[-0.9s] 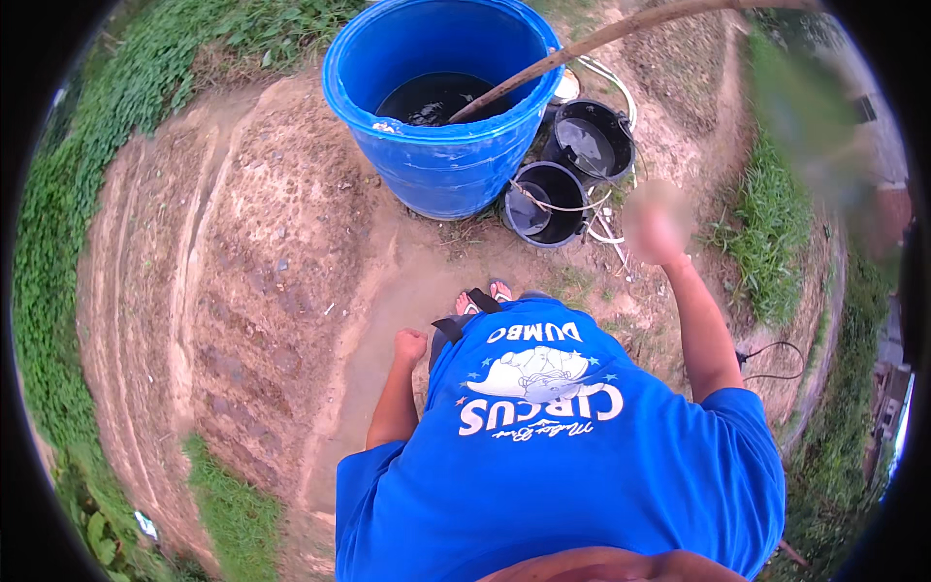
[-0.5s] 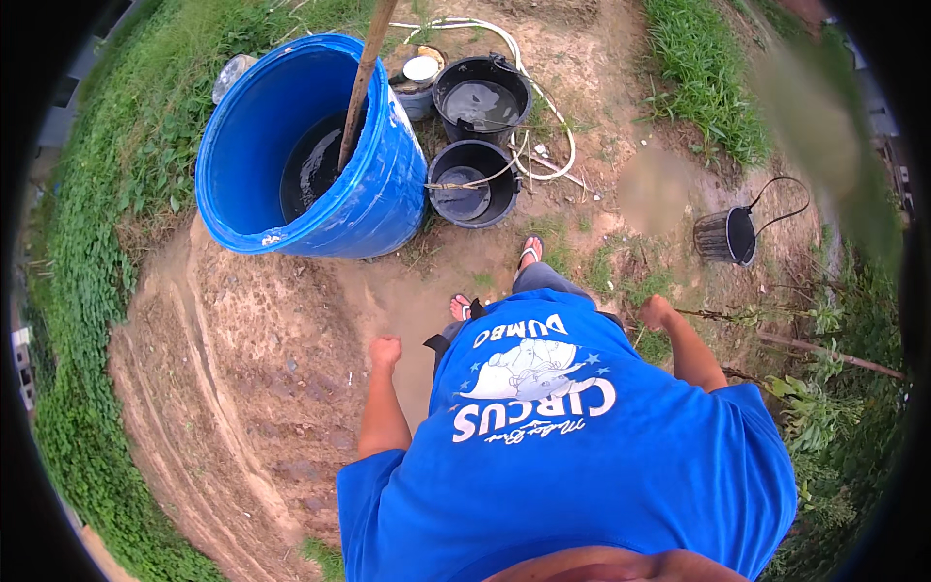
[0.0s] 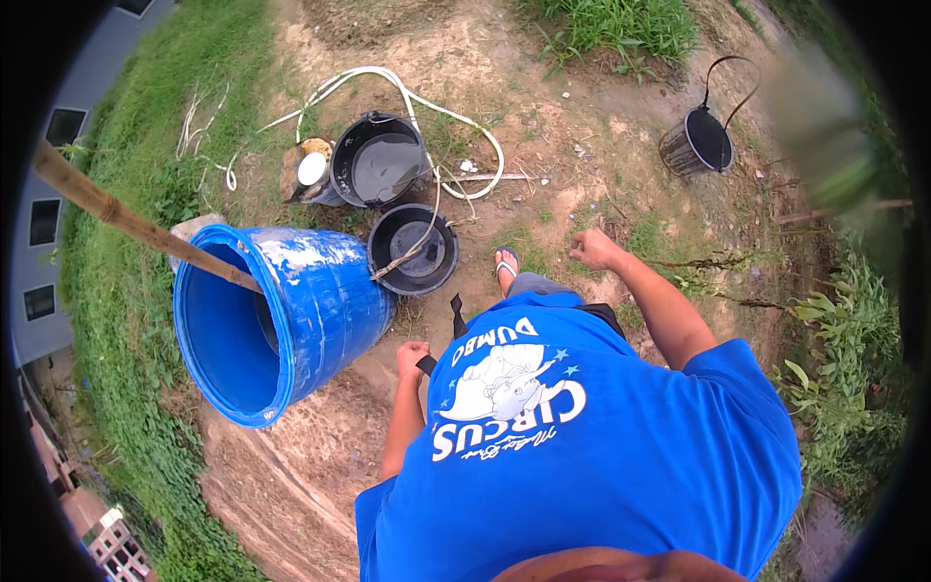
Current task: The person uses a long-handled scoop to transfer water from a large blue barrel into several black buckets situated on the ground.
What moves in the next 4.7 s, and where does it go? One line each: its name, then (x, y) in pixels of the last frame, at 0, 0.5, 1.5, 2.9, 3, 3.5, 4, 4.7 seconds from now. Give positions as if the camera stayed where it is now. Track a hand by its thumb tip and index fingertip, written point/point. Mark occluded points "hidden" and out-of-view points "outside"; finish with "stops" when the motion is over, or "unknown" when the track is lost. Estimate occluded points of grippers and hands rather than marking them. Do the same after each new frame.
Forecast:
black bucket with tall loop handle: (695, 144) (695, 144) (695, 144) (724, 99) (720, 87) (662, 46) (602, 84) (586, 171)
left hand: (426, 344)/(425, 347) (429, 263)/(427, 266) (479, 154)/(481, 158) (614, 86)/(609, 90) (627, 76)/(618, 79) (712, 51)/(680, 21) (602, 40)/(604, 63) (523, 188)/(534, 194)
right hand: (574, 254)/(577, 246) (639, 265)/(644, 267) (683, 197)/(687, 200) (743, 58)/(748, 66) (742, 47)/(747, 55) (709, 33)/(709, 38) (713, 16)/outside (688, 55)/(684, 50)

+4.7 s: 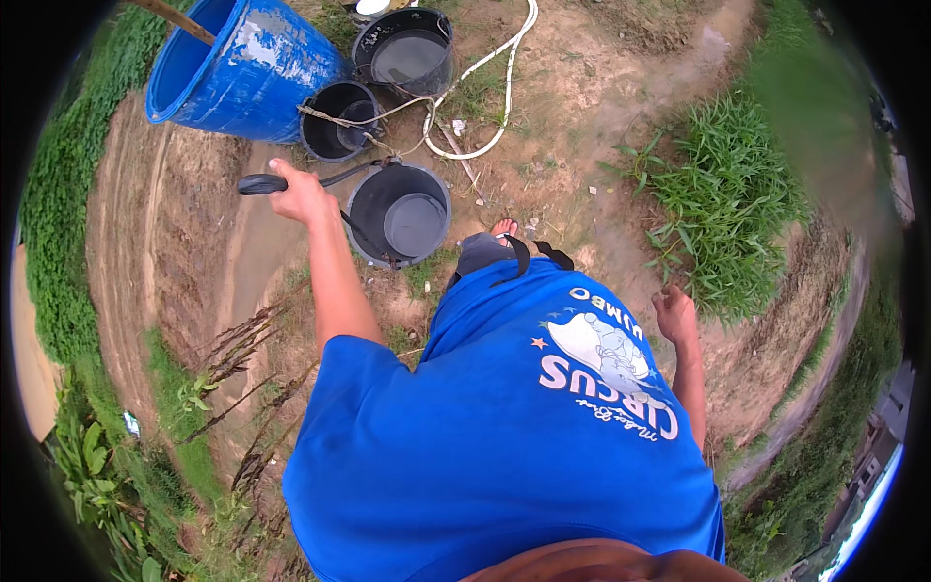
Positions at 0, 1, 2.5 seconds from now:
black bucket with tall loop handle: (399, 214) (396, 176) (513, 38)
left hand: (275, 159)/(295, 171) (312, 161)/(301, 193) (567, 36)/(562, 42)
right hand: (657, 298)/(665, 294) (639, 291)/(646, 289) (662, 128)/(664, 137)

